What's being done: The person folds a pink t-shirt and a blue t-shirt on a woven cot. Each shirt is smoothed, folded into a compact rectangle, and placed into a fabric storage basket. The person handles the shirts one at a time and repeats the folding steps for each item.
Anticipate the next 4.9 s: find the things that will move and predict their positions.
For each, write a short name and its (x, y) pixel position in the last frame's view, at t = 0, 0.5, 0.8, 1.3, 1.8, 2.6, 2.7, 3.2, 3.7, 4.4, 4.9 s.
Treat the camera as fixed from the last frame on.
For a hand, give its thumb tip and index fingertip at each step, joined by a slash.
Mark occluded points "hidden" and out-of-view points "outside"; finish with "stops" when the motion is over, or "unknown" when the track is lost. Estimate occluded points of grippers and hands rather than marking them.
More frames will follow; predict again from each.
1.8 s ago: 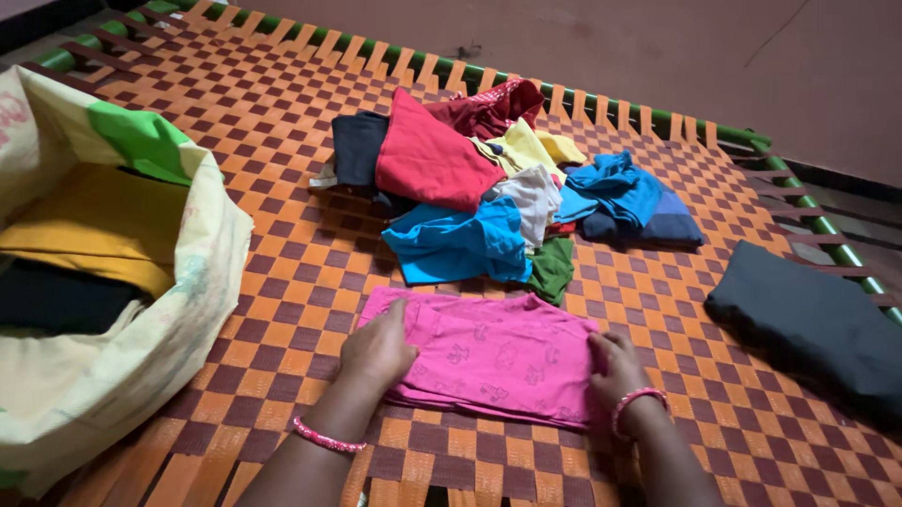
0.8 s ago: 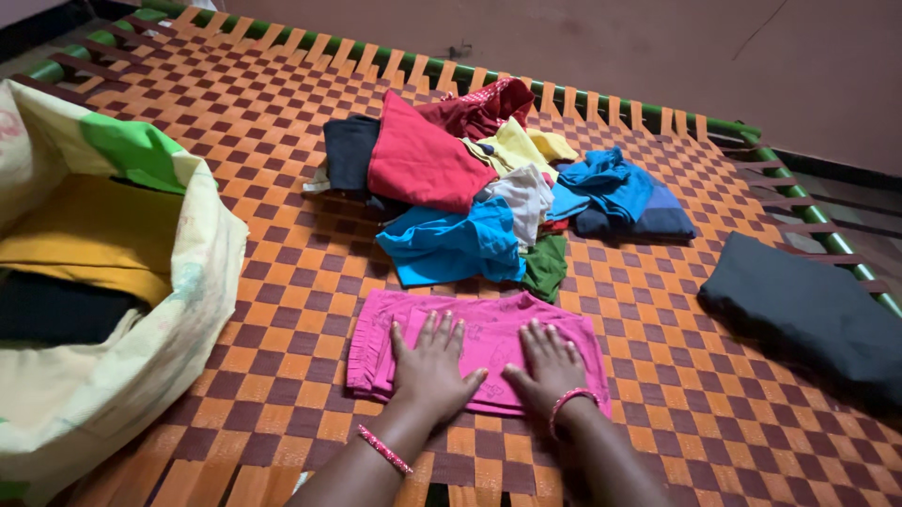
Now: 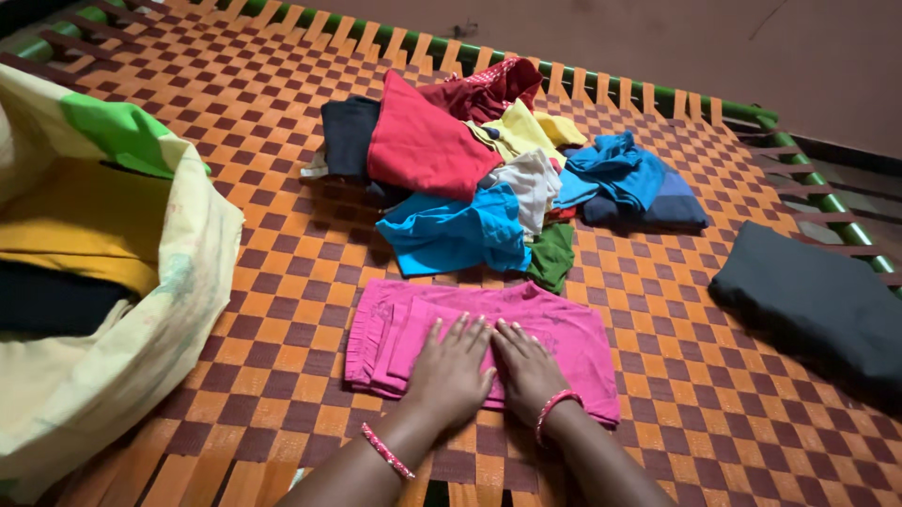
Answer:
left hand: (492, 371)/(484, 324) (460, 344)/(432, 304) (435, 336)/(407, 295) (475, 356)/(472, 312) (487, 376)/(471, 322) (482, 372)/(465, 320) (483, 374)/(464, 320) (480, 374)/(467, 320) (429, 330)/(396, 288) (458, 358)/(441, 307) (463, 354)/(441, 306)
right hand: (505, 366)/(496, 327) (525, 353)/(547, 312) (555, 346)/(578, 314) (488, 380)/(475, 336) (492, 362)/(497, 315) (558, 353)/(587, 324) (570, 353)/(605, 327) (476, 364)/(493, 320) (544, 345)/(576, 313) (458, 350)/(458, 314) (492, 329)/(513, 291)

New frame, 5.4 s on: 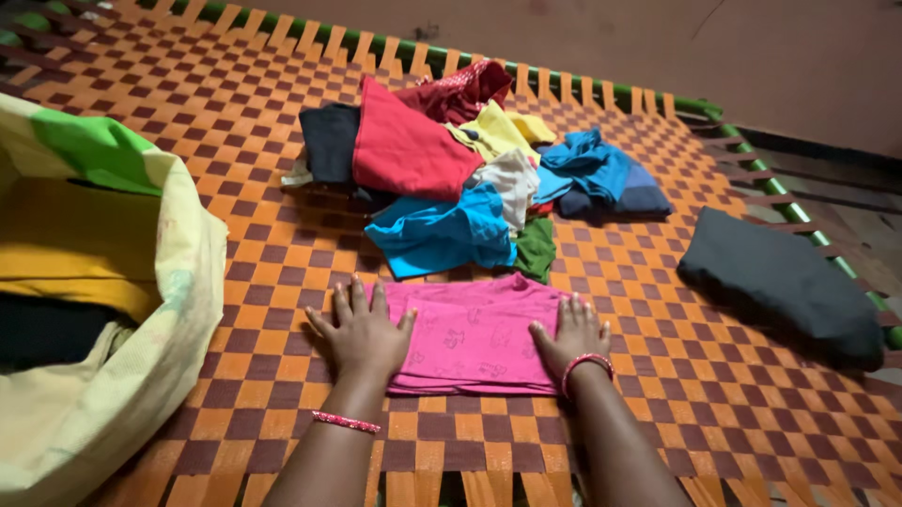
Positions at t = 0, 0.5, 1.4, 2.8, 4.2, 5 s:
pink patterned garment: (471, 337) (471, 337) (471, 337) (456, 333) (445, 329) (443, 324)
left hand: (409, 311)/(373, 282) (461, 342)/(450, 303) (441, 330)/(414, 292) (475, 328)/(475, 308) (455, 350)/(451, 300) (446, 334)/(417, 287)
right hand: (533, 325)/(567, 297) (465, 344)/(468, 300) (531, 330)/(561, 299) (473, 363)/(493, 284) (474, 357)/(457, 311) (456, 324)/(446, 286)

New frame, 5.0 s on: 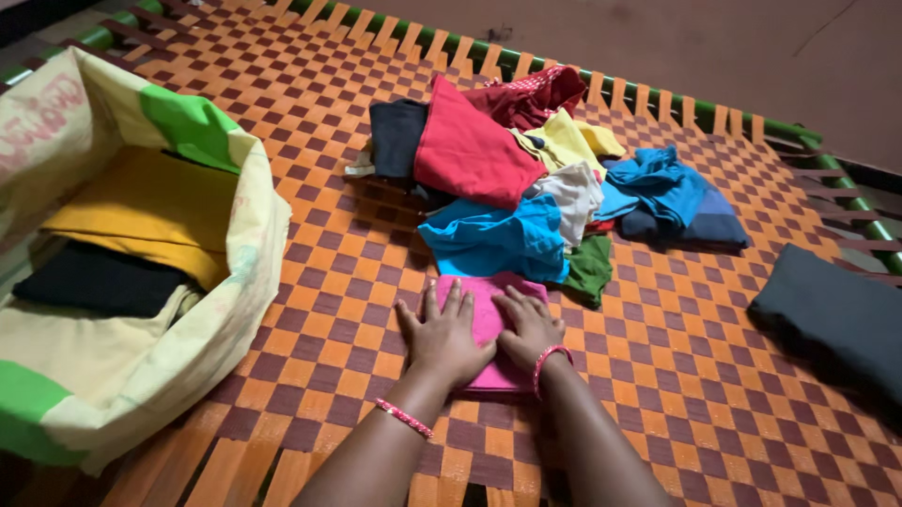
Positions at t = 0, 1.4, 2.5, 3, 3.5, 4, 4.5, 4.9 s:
pink patterned garment: (488, 334) (509, 358) (509, 358) (509, 358) (509, 358) (510, 367) (510, 368) (560, 340)
left hand: (491, 344)/(466, 293) (520, 362)/(514, 309) (509, 354)/(472, 302) (528, 362)/(505, 315) (511, 348)/(480, 301) (526, 382)/(529, 322) (521, 466)/(531, 355) (538, 389)/(554, 331)
right hand: (500, 335)/(494, 295) (513, 369)/(524, 326) (519, 344)/(563, 315) (517, 356)/(518, 320) (513, 353)/(538, 315) (538, 352)/(578, 324) (565, 342)/(585, 317) (624, 321)/(612, 305)

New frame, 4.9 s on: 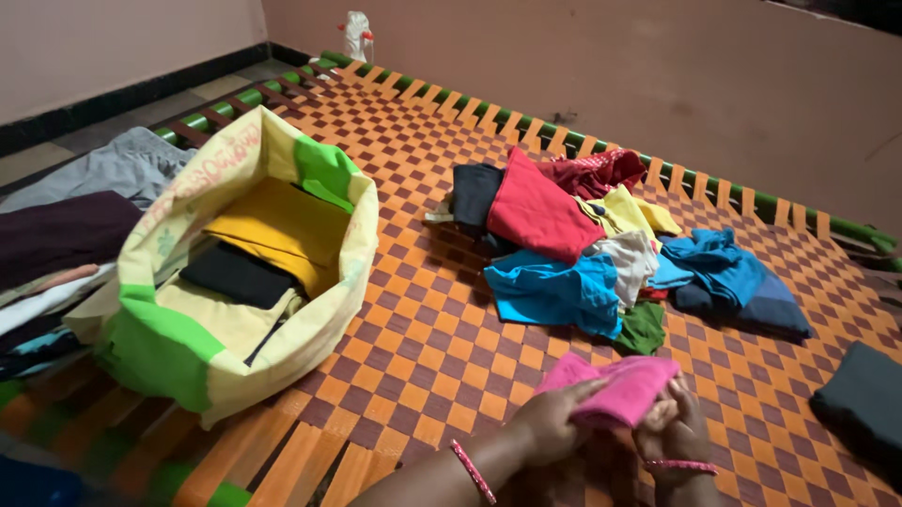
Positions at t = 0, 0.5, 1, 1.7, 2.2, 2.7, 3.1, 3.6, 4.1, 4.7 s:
pink patterned garment: (612, 387) (450, 247) (278, 198) (289, 232) (283, 211) (279, 209) (288, 226) stops
left hand: (586, 431)/(606, 378) (428, 244)/(451, 235) (246, 146)/(265, 147) (270, 224)/(275, 226) (297, 215)/(261, 172) (317, 233)/(312, 215) (334, 188)/(331, 179) (561, 382)/(560, 355) (564, 397)/(557, 367) (559, 397)/(546, 333)
right hand: (675, 386)/(664, 369) (615, 383)/(623, 363) (610, 370)/(611, 352) (608, 367)/(612, 346) (606, 369)/(610, 348) (608, 380)/(610, 362) (605, 383)/(603, 366) (607, 391)/(606, 374) (584, 375)/(592, 354) (573, 359)/(573, 338)

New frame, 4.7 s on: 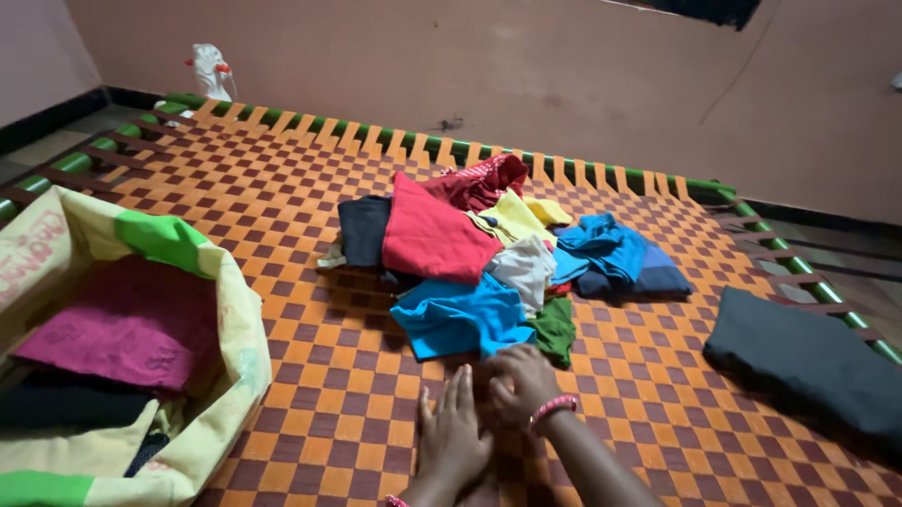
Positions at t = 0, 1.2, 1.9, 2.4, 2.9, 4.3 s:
blue t-shirt with cat print: (464, 318) (484, 439) (481, 413) (512, 430) stops
left hand: (489, 429)/(462, 367) (423, 428)/(400, 385) (364, 397)/(350, 346) (416, 431)/(413, 382) (378, 401)/(366, 354) (452, 456)/(454, 458)
right hand: (495, 383)/(491, 361) (532, 409)/(547, 367) (632, 409)/(628, 400) (630, 442)/(642, 414) (662, 405)/(658, 401) (562, 439)/(533, 410)

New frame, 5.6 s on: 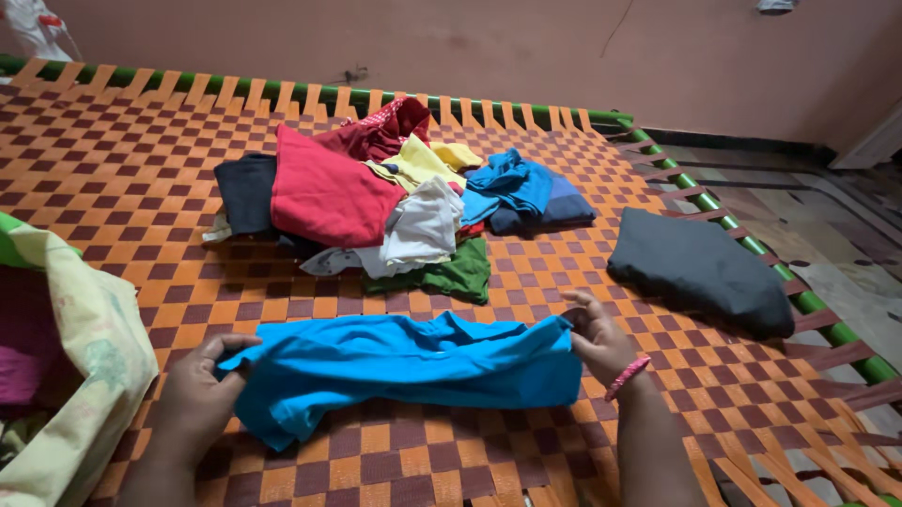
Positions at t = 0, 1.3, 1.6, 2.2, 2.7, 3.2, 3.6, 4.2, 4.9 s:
blue t-shirt with cat print: (409, 366) (418, 366) (419, 379) (430, 374) (487, 286) (511, 203) (467, 363) (483, 269) (461, 347)
left hand: (243, 372)/(256, 343) (258, 388)/(271, 367) (276, 403)/(281, 392) (271, 385)/(280, 372) (288, 227)/(311, 219) (281, 197)/(306, 190) (328, 459)/(345, 456) (331, 184)/(334, 178) (322, 431)/(330, 423)
right hand: (571, 337)/(568, 304) (581, 329)/(581, 319) (528, 397)/(519, 371) (587, 346)/(586, 334) (694, 177)/(701, 162) (785, 170)/(774, 134) (672, 389)/(635, 372) (680, 186)/(662, 182) (640, 387)/(603, 366)

